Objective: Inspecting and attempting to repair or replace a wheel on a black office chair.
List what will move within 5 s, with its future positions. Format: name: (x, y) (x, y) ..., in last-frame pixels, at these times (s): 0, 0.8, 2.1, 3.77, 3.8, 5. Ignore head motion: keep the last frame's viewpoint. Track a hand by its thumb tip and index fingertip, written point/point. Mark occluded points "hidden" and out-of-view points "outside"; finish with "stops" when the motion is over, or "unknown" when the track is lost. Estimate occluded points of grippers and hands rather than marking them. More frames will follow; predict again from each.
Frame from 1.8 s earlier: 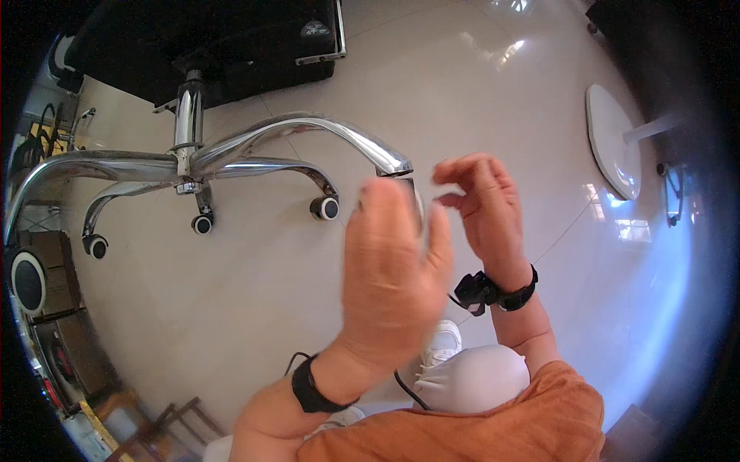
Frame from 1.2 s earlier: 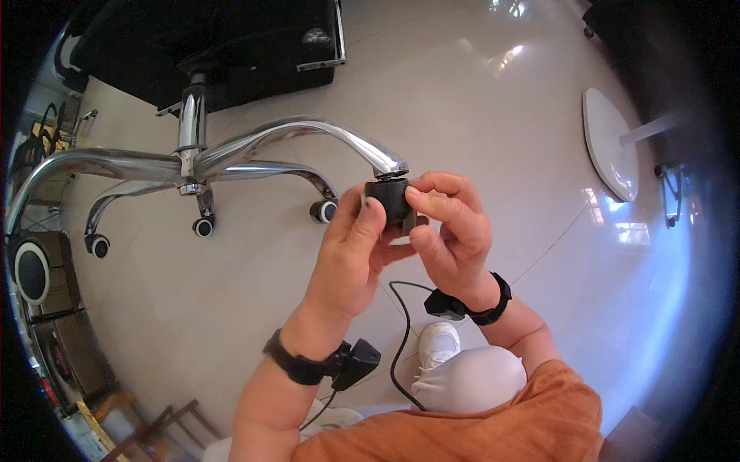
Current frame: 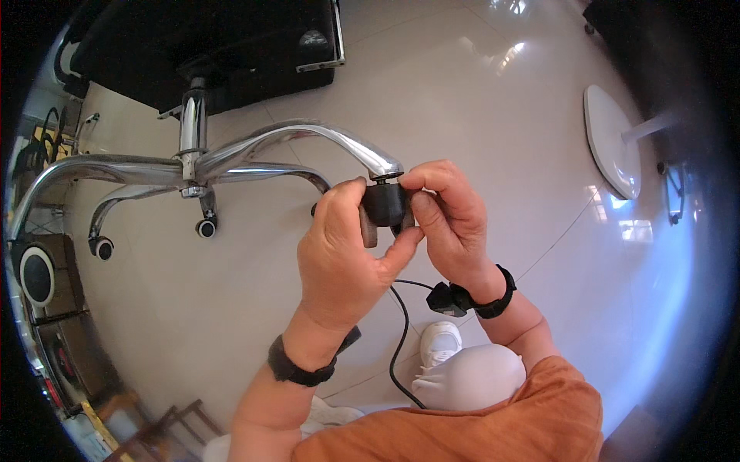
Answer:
black and grey caster wheel: (385, 208) (395, 221) (379, 231) (392, 217) (392, 220) (389, 213)
left hand: (416, 228)/(369, 182) (352, 198)/(409, 182) (418, 227)/(369, 219) (331, 235)/(360, 201) (330, 213)/(354, 176) (361, 156)/(337, 136)
right hand: (413, 197)/(406, 182) (394, 127)/(354, 147) (371, 147)/(354, 172) (375, 218)/(391, 209) (379, 212)/(393, 204) (376, 229)/(431, 188)

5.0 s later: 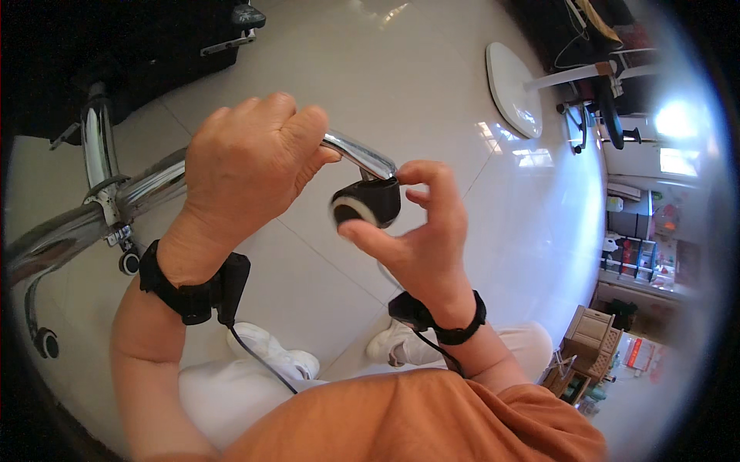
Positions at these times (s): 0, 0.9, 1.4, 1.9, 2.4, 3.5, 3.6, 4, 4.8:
black and grey caster wheel: (365, 204) (403, 212) (399, 217) (378, 198) (350, 183) (336, 194) stops
left hand: (333, 151)/(302, 132) (336, 148)/(300, 126) (336, 154)/(303, 129) (323, 139)/(300, 119) (360, 248)/(417, 208) (323, 230)/(335, 181) (328, 228)/(331, 181) (335, 226)/(336, 183) (322, 242)/(331, 186)
right hand: (352, 222)/(406, 174) (405, 181)/(360, 183) (409, 194)/(371, 182) (377, 213)/(348, 185) (364, 194)/(337, 158) (356, 175)/(339, 170) (353, 177)/(331, 171) (360, 176)/(332, 170) (366, 183)/(337, 173)

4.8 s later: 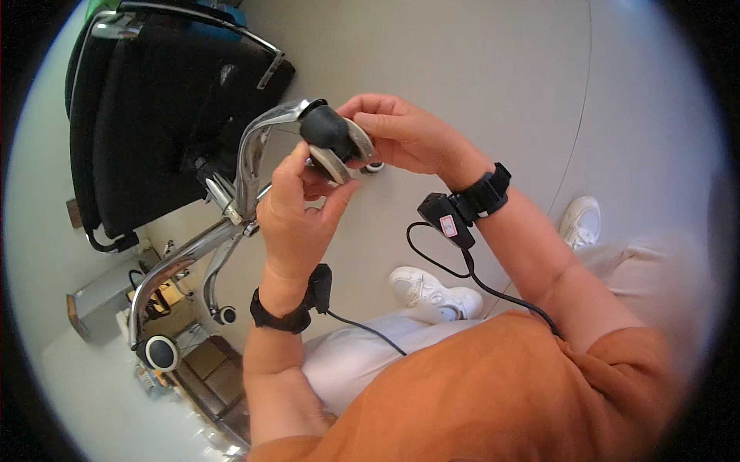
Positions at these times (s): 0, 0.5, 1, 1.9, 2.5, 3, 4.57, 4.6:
black and grey caster wheel: (334, 141) (351, 138) (377, 133) (373, 122) (377, 140) (391, 120) (414, 166) (414, 166)
left hand: (353, 182)/(309, 142) (344, 183)/(333, 142) (372, 182)/(306, 140) (380, 136)/(361, 124) (329, 180)/(305, 146) (321, 126)/(358, 105) (334, 150)/(347, 137) (336, 151)/(349, 139)
right hand: (352, 116)/(331, 122) (331, 146)/(354, 115) (374, 97)/(338, 130) (352, 161)/(345, 104) (351, 99)/(346, 127) (369, 109)/(361, 130) (402, 125)/(376, 144) (403, 127)/(375, 142)

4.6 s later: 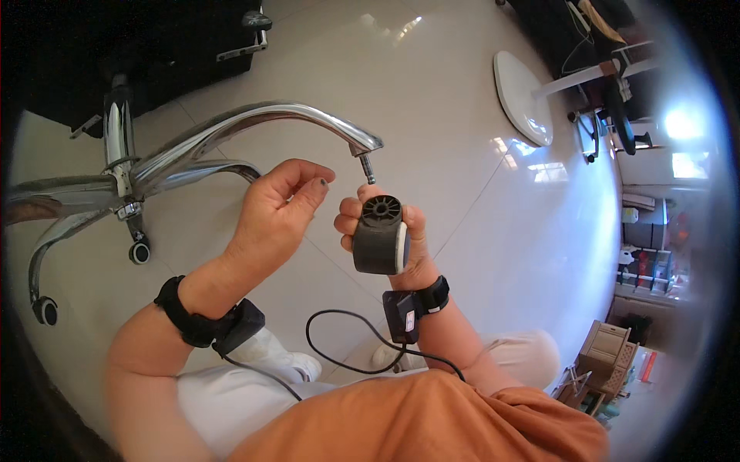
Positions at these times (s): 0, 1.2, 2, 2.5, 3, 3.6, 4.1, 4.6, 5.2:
black and grey caster wheel: (380, 236) (356, 229) (354, 234) stops
left hand: (321, 185)/(333, 181) (283, 183)/(287, 172) (265, 126)/(254, 88) (273, 127)/(258, 90) (275, 127)/(259, 91) (274, 129)/(261, 91) (275, 127)/(261, 91) (263, 134)/(261, 93) (281, 129)/(270, 100)
right hand: (409, 205)/(369, 201) (349, 219)/(356, 211) (372, 153)/(350, 181) (355, 166)/(357, 193) (360, 163)/(353, 191) (367, 157)/(351, 180) (373, 154)/(365, 180) (364, 156)/(363, 180) (371, 147)/(348, 172)

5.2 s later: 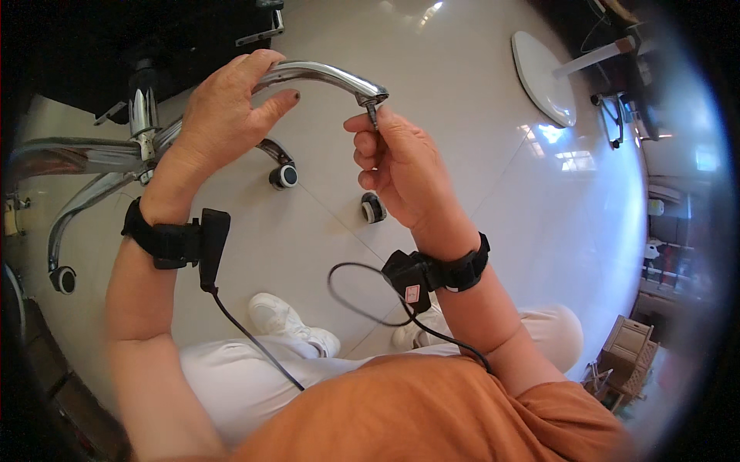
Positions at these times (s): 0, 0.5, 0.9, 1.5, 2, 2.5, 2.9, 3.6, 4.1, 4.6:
right hand: (377, 103)/(356, 129) (366, 111)/(364, 130) (361, 116)/(380, 129) (365, 120)/(376, 134) (369, 113)/(364, 135) (384, 106)/(369, 129) (370, 129)/(387, 135) (390, 111)/(389, 140) (364, 120)/(379, 148) (365, 126)/(381, 141)

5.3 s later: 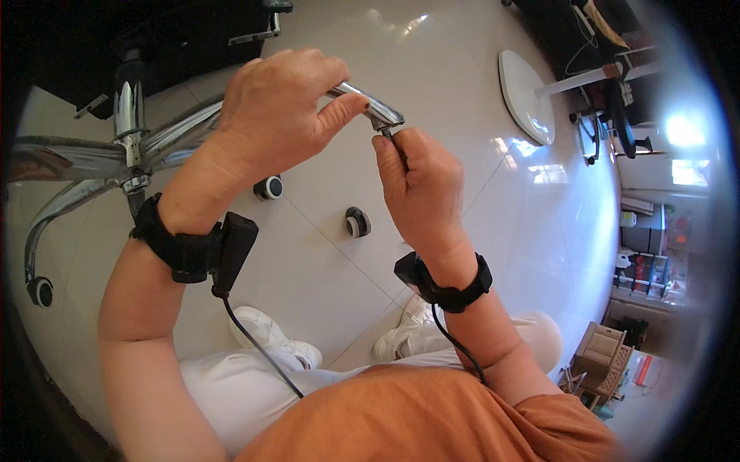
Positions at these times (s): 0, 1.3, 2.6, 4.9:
right hand: (374, 136)/(387, 157) (398, 134)/(398, 168) (390, 137)/(380, 167) (398, 134)/(383, 154)

